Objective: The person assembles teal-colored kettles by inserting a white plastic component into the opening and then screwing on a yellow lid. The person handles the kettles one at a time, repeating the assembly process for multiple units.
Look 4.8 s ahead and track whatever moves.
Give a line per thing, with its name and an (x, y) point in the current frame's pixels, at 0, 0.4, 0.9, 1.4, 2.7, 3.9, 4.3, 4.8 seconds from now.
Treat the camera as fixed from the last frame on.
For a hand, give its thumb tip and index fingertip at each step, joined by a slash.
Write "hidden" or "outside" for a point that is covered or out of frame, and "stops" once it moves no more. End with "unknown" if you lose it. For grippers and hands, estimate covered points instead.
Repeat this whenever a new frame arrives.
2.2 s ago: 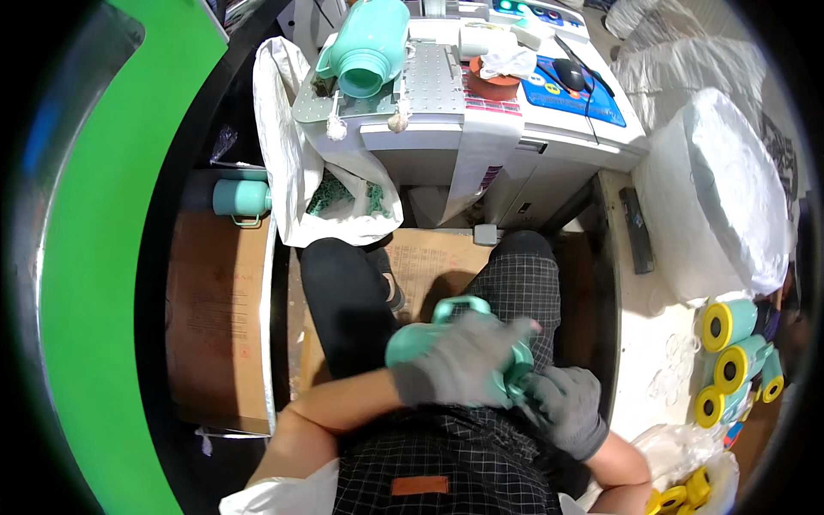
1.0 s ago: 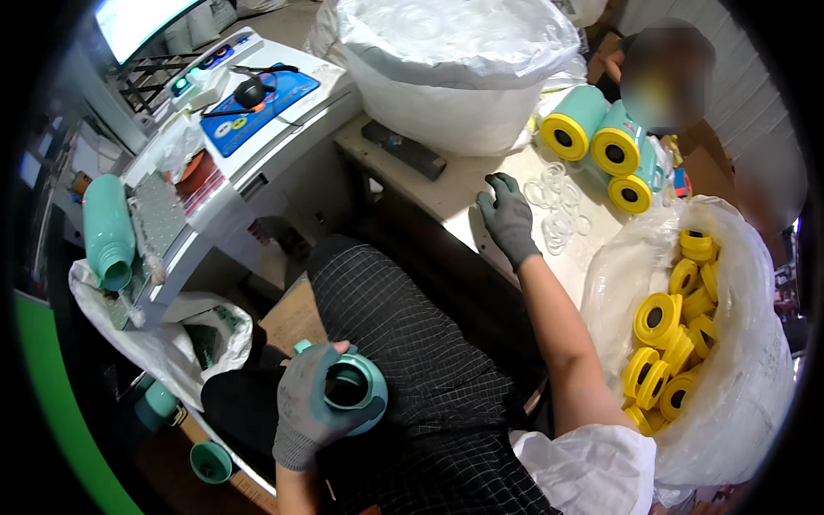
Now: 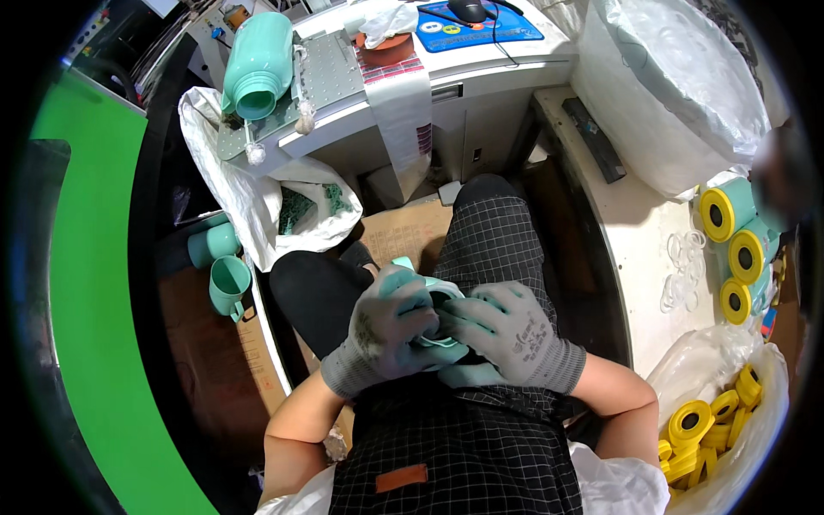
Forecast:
teal kettle: (431, 315) (434, 307) (442, 331) (454, 311) (464, 305) (412, 305) (450, 223) (359, 62)
teal kettle: (259, 64) (259, 64) (259, 64) (259, 64) (259, 64) (259, 64) (259, 64) (248, 273)
red and white sticker: hidden hidden hidden (412, 140) hidden (386, 297) (443, 176) (334, 42)
left hand: (452, 353)/(430, 327) (430, 314)/(438, 288) (449, 288)/(451, 280) (393, 144)/(374, 143) (464, 304)/(457, 294) (345, 321)/(328, 309) (291, 156)/(262, 117) (328, 315)/(269, 293)
right hand: (450, 365)/(459, 330) (434, 350)/(448, 321) (460, 342)/(466, 317) (524, 259)/(524, 232) (551, 277)/(525, 285) (480, 374)/(500, 306) (528, 304)/(546, 229) (424, 136)/(443, 51)

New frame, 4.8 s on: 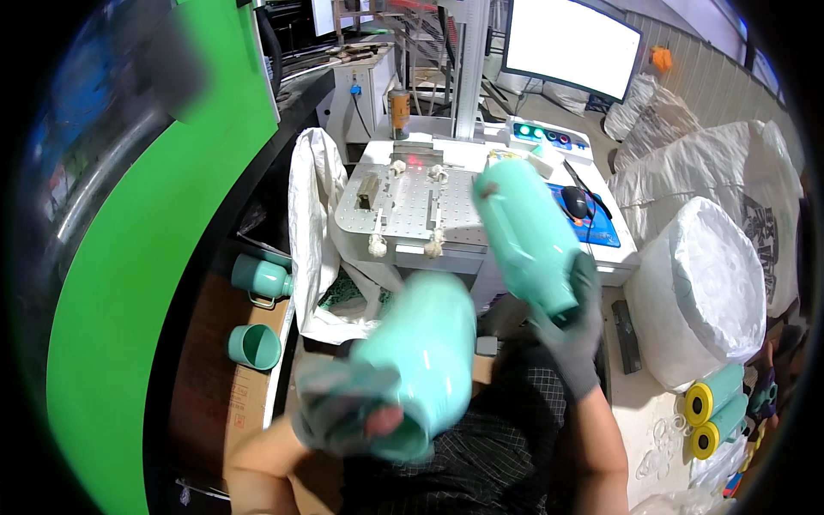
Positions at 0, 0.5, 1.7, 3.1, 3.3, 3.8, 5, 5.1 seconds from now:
teal kettle: (528, 238) (416, 158) stops
teal kettle: (415, 360) (448, 435) (491, 444) (475, 392) (479, 407) (489, 421) (727, 381) (727, 381)
yellow lid: hidden hidden outside (556, 423) (585, 397) (563, 427) (732, 367) (732, 367)
red and white sticker: (488, 189) hidden hidden (444, 388) (463, 399) (484, 417) hidden hidden
left hand: (428, 413)/(412, 380) (463, 449)/(454, 399) (465, 416)/(470, 370) (376, 357)/(392, 356) (388, 375)/(405, 374) (392, 381)/(403, 389) (502, 460)/(511, 428) (494, 445)/(499, 412)
right hand: (534, 309)/(579, 258) (410, 207)/(395, 173) outside (528, 439)/(557, 421) (579, 419)/(594, 394) (544, 461)/(564, 422) (629, 398)/(618, 379) (574, 413)/(564, 400)

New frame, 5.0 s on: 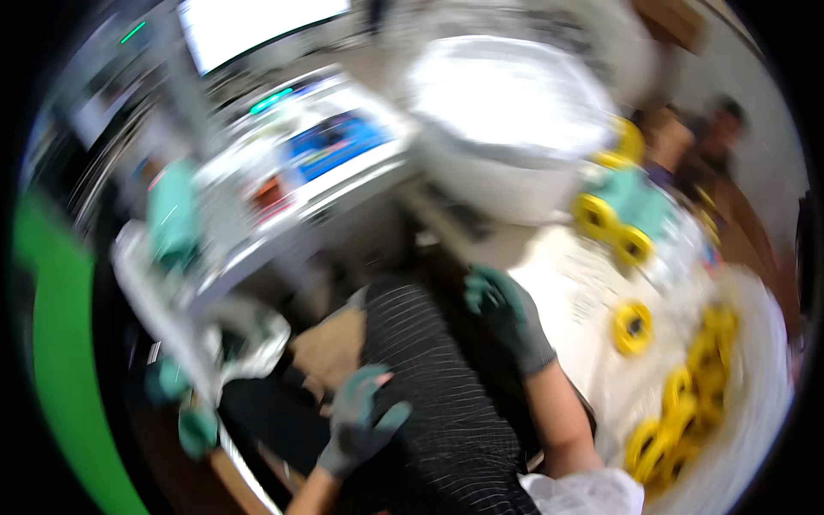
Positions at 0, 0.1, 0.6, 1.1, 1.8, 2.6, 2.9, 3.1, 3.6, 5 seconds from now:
teal kettle: (166, 380) (166, 380) (166, 380) (166, 380) (176, 367) (208, 375) (354, 416) (343, 397) (354, 407) (367, 392)
left hand: (405, 408)/(386, 377) (391, 398)/(366, 368) (243, 415)/(220, 408) (236, 421)/(230, 419) (212, 390)/(211, 388) (244, 386)/(245, 365) (356, 380)/(352, 352) (424, 425)/(404, 373) (461, 421)/(461, 361) (379, 405)/(362, 356)
right hand: (503, 280)/(479, 268) (456, 324)/(441, 317) (436, 337)/(431, 324) (419, 317)/(414, 306) (365, 341)/(360, 334) (345, 354)/(348, 303) (411, 398)/(405, 367) (420, 386)/(420, 368) (459, 413)/(459, 400) (574, 281)/(580, 280)

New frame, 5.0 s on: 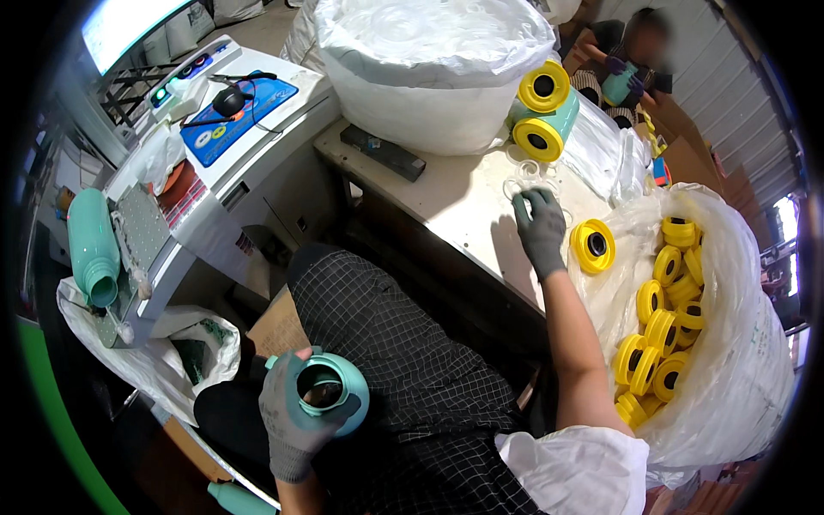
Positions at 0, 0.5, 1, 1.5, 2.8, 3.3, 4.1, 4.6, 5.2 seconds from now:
teal kettle: (328, 393) (325, 390) (319, 397) (320, 395) (332, 379) (332, 379) (332, 379) (337, 383) (311, 392)
white plastic ring: (530, 193) (460, 221) (402, 292) (321, 387) hidden hidden hidden hidden hidden
red and white sticker: hidden hidden hidden hidden (245, 246) (278, 267) hidden hidden (297, 393)
left hand: (348, 397)/(308, 352) (339, 392)/(270, 340) (341, 402)/(314, 390) (349, 413)/(321, 404) (229, 258)/(220, 261) (233, 288)/(204, 276) (268, 341)/(261, 338) (375, 392)/(363, 381) (263, 421)/(265, 421)
right hand: (515, 200)/(521, 198) (452, 206)/(461, 207) (331, 403)/(303, 363) (349, 426)/(340, 396) (352, 256)/(338, 247) (271, 265)/(258, 259) (323, 257)/(310, 251) (427, 384)/(401, 336) (394, 417)/(357, 364)

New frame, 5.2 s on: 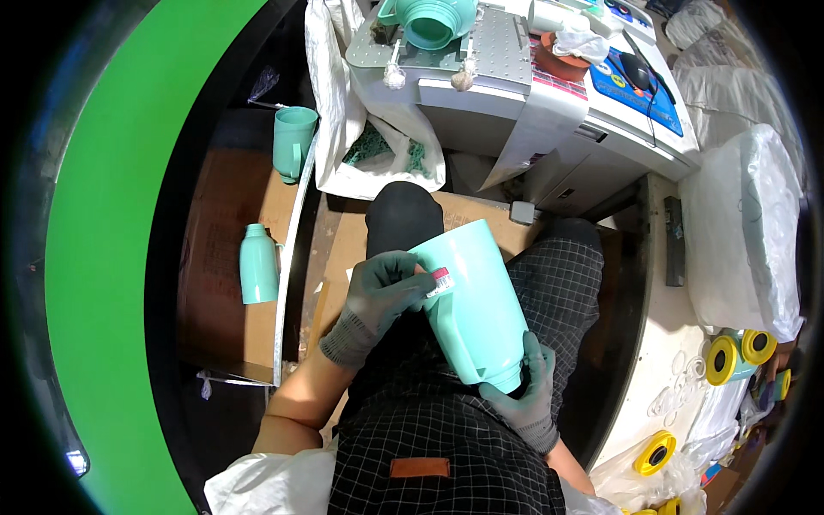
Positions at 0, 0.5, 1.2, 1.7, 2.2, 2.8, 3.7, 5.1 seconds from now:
teal kettle: (433, 18) (433, 18) (443, 3) (435, 315) (433, 321) (480, 328) (500, 324) (493, 310)
teal kettle: (471, 304) (483, 293) (643, 160) outside outside outside stops
yellow lid: (654, 453) (654, 453) (654, 453) (654, 453) (654, 453) (657, 453) (587, 336) (576, 329)
red and white sticker: (439, 281) (466, 242) (636, 101) hidden hidden hidden (515, 335) (517, 277)
left hand: (429, 279)/(426, 279) (449, 266)/(428, 220) (431, 72)/(438, 24) (444, 319)/(415, 238) (411, 312)/(402, 246) (431, 262)/(440, 204) (414, 267)/(423, 271) (432, 275)/(442, 265)
right hand: (482, 388)/(526, 334) (515, 381)/(557, 316) (627, 254)/(691, 228) (447, 51)/(413, 21) (405, 94)/(399, 48) (649, 425)/(658, 428) (581, 356)/(594, 341) (563, 372)/(587, 338)

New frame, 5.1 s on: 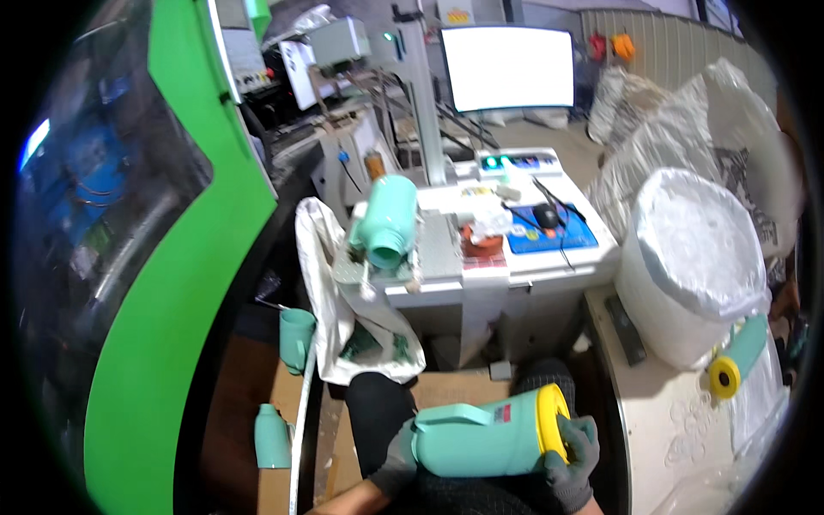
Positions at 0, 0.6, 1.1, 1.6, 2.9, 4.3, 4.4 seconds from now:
teal kettle: (479, 438) (459, 426) (472, 440) (459, 418) (770, 403) stops
yellow lid: (554, 426) (554, 426) (579, 454) (564, 436) (755, 420) stops
red and white sticker: (502, 413) (505, 425) (512, 465) (488, 445) hidden hidden hidden
left hand: (426, 427)/(433, 419) (382, 400)/(396, 395) (397, 386)/(412, 388) (406, 383)/(419, 367) (503, 447)/(510, 428) (273, 433)/(274, 442) (272, 431)/(272, 439)
right hand: (543, 455)/(558, 426) (558, 463)/(574, 427) (663, 414)/(641, 357) (681, 445)/(667, 400) (647, 423)/(650, 410) (454, 493)/(462, 469) (447, 491)/(453, 466)

